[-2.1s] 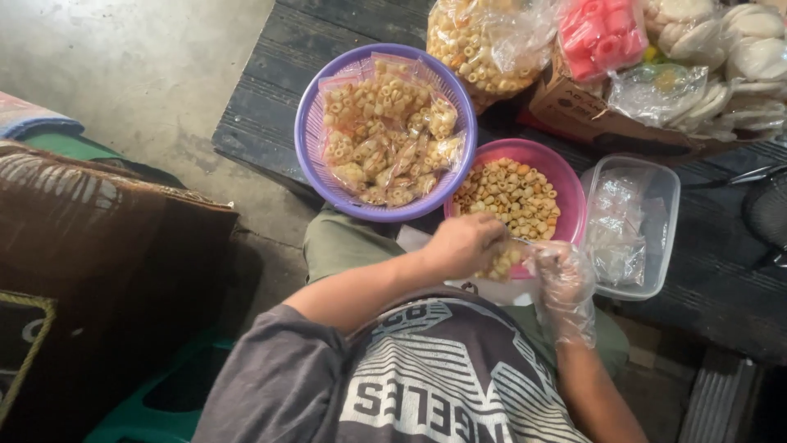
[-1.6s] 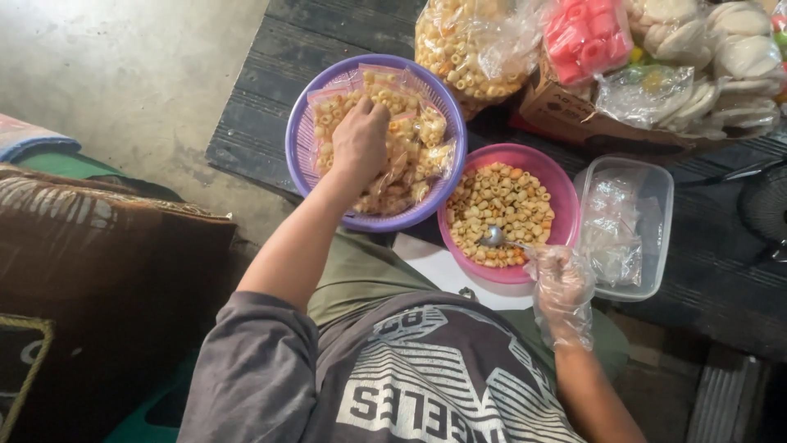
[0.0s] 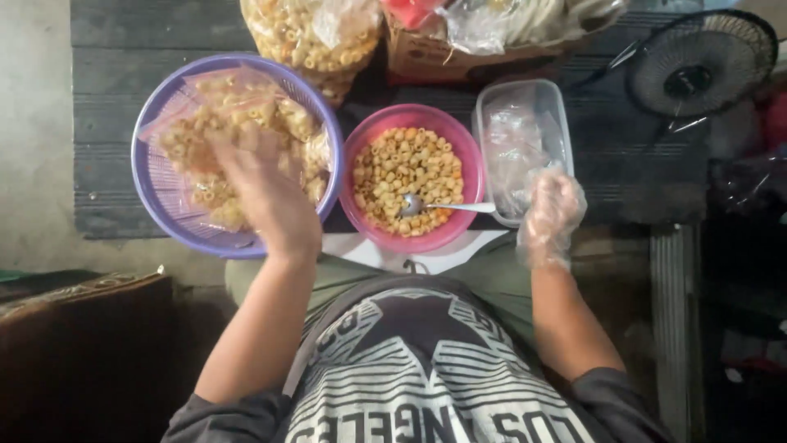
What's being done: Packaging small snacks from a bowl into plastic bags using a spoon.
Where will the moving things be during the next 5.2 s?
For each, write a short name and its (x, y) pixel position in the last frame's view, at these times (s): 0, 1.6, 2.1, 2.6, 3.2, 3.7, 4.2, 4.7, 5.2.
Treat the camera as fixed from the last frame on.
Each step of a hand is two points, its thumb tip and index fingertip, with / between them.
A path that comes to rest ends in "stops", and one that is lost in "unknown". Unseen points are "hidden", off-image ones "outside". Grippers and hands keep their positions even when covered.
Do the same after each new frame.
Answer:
small clear zip bag: hidden (443, 212) (438, 214) (424, 217) (428, 213) (415, 207) (424, 219) (423, 223) (424, 228)
left hand: (225, 154)/(219, 135) (448, 222)/(431, 173) (435, 218)/(427, 176) (426, 229)/(416, 185) (429, 213)/(429, 182) (423, 220)/(391, 177) (427, 223)/(430, 214) (418, 223)/(419, 217) (419, 220)/(422, 223)
right hand: (542, 185)/(537, 184) (465, 202)/(451, 197) (461, 194)/(441, 205) (438, 221)/(474, 178) (445, 199)/(454, 188) (422, 213)/(422, 221) (429, 215)/(442, 184) (416, 224)/(421, 206) (414, 216)/(415, 224)

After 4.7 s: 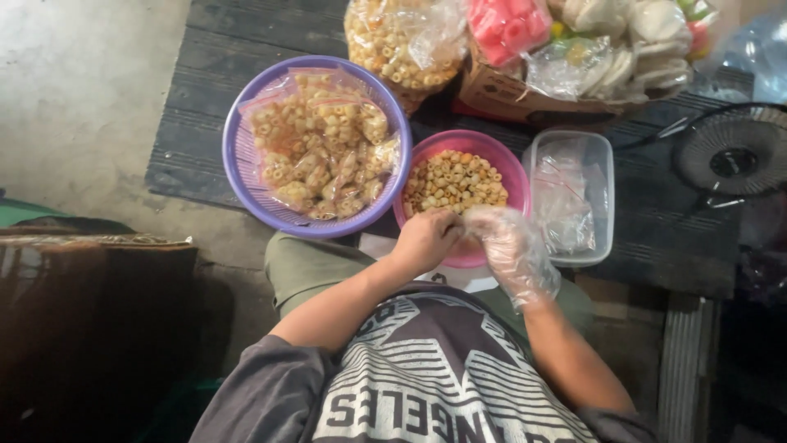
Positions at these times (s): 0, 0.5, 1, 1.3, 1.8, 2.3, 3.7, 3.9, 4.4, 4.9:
metal spoon: (515, 249) (515, 249) (515, 249) (515, 249) (515, 249) (515, 249) (515, 249) (515, 249) (479, 231) (493, 220)
small clear zip bag: (464, 230) (462, 236) (462, 233) (463, 231) (451, 240) (450, 245) (459, 255) (457, 256) (442, 228) (425, 226)
left hand: (457, 230)/(458, 225) (458, 228)/(460, 231) (461, 241)/(456, 236) (453, 228)/(449, 231) (448, 233)/(446, 237) (473, 239)/(450, 243) (455, 256)/(462, 238) (458, 255)/(466, 233) (454, 247)/(446, 210) (447, 241)/(432, 207)
right hand: (461, 228)/(468, 212) (456, 222)/(455, 231) (449, 222)/(448, 237) (465, 228)/(467, 221) (457, 243)/(461, 235) (457, 244)/(460, 241) (457, 267)/(464, 261) (456, 267)/(461, 257) (526, 225)/(544, 207) (517, 231)/(525, 233)

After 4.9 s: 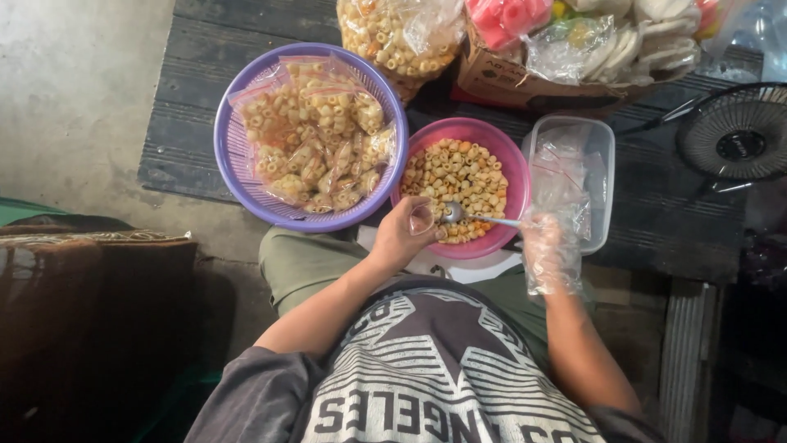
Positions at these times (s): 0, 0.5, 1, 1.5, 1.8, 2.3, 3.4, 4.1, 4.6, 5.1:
metal spoon: (482, 218) (492, 204) (478, 229) (484, 235) (497, 227) (536, 221) (483, 217) (493, 241) (525, 231) (505, 223)
small clear zip bag: (421, 219) (417, 215) (418, 216) (419, 214) (429, 214) (449, 212) (419, 208) (423, 205) (441, 209) (453, 210)
left hand: (443, 235)/(427, 200) (441, 230)/(424, 199) (443, 229)/(424, 199) (442, 227)/(426, 198) (446, 229)/(433, 196) (460, 231)/(453, 195) (439, 219)/(424, 193) (443, 217)/(428, 190) (450, 222)/(442, 190) (465, 228)/(456, 191)
right hand: (514, 223)/(522, 224) (513, 217)/(508, 210) (501, 237)/(492, 232) (516, 227)/(504, 228) (546, 219)/(531, 220) (544, 214)/(539, 213) (498, 221)/(489, 220) (525, 229)/(517, 230) (593, 217)/(569, 220) (562, 208)/(560, 206)

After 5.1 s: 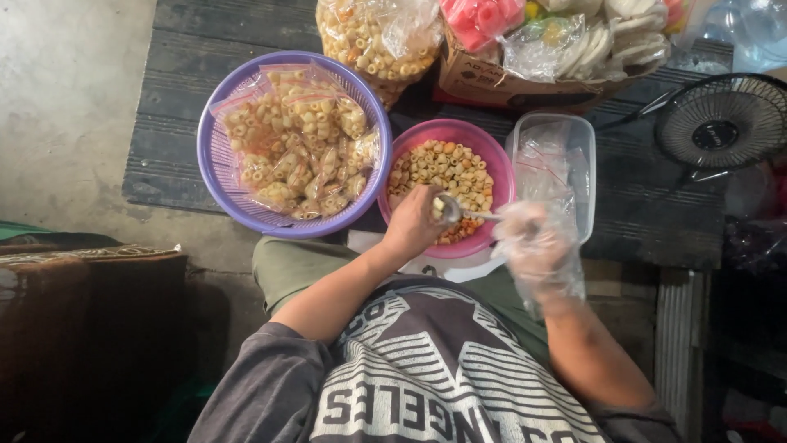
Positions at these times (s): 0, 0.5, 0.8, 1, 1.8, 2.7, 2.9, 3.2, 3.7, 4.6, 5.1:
metal spoon: (472, 214) (505, 206) (499, 215) (489, 224) (496, 210) (448, 228) (474, 209) (437, 177) (480, 222) (480, 213) (455, 230)
small clear zip bag: (439, 209) (409, 213) (409, 213) (410, 215) (435, 205) (404, 207) stops
left hand: (452, 226)/(441, 190) (430, 224)/(414, 194) (429, 225)/(412, 196) (431, 225)/(413, 196) (440, 223)/(434, 189) (424, 214)/(407, 188) (425, 214)/(406, 190) stops
right hand: (545, 202)/(542, 200) (529, 227)/(530, 233) (530, 223)/(535, 229) (525, 228)/(520, 227) (563, 214)/(544, 215) (478, 221)/(471, 225) (501, 210)/(502, 212) (457, 195)/(458, 190) (508, 228)/(503, 233) (507, 232)/(504, 235) (486, 228)/(479, 229)

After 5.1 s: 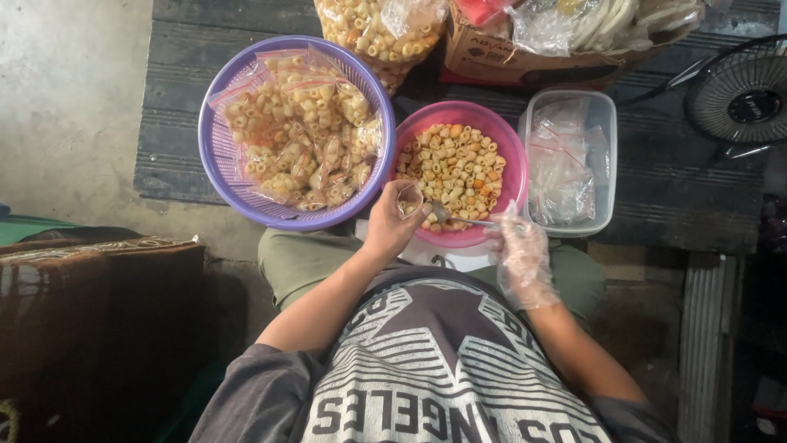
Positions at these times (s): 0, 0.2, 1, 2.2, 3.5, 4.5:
metal spoon: (462, 219) (467, 217) (471, 208) (472, 219) (496, 189) (456, 168)
small clear zip bag: (408, 201) (410, 201) (443, 200) (411, 195) (431, 201) (418, 201)
left hand: (430, 208)/(413, 185) (432, 209)/(413, 185) (459, 216)/(446, 182) (432, 204)/(415, 176) (450, 216)/(434, 184) (432, 213)/(421, 182)
right hand: (495, 216)/(488, 218) (518, 208)/(503, 214) (495, 219)/(502, 213) (509, 216)/(510, 215) (543, 204)/(545, 198) (485, 166)/(491, 168)

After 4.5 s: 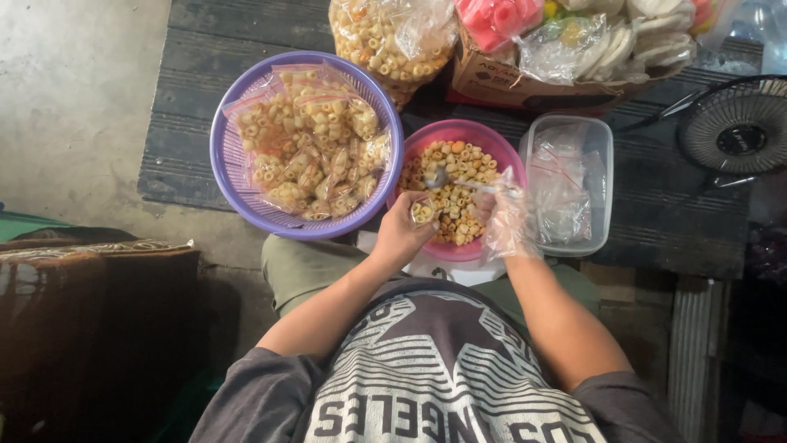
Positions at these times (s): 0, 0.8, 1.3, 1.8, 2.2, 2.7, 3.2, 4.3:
metal spoon: (457, 182) (503, 206) (496, 218) (465, 219) (447, 219) stops
small clear zip bag: (422, 213) (440, 207) (452, 212) (435, 212) (454, 223) (457, 222) (459, 224) (465, 240)
left hand: (435, 225)/(425, 194) (450, 223)/(437, 191) (464, 231)/(452, 194) (448, 207)/(450, 182) (465, 244)/(469, 211) (470, 250)/(468, 219) (465, 246)/(461, 221) (456, 235)/(452, 233)
right hand: (487, 182)/(492, 184) (572, 195)/(561, 200) (524, 218)/(531, 213) (442, 242)/(454, 241) (463, 218)/(462, 206) (467, 222)/(473, 204) (467, 227)/(469, 221) (473, 241)/(478, 226)

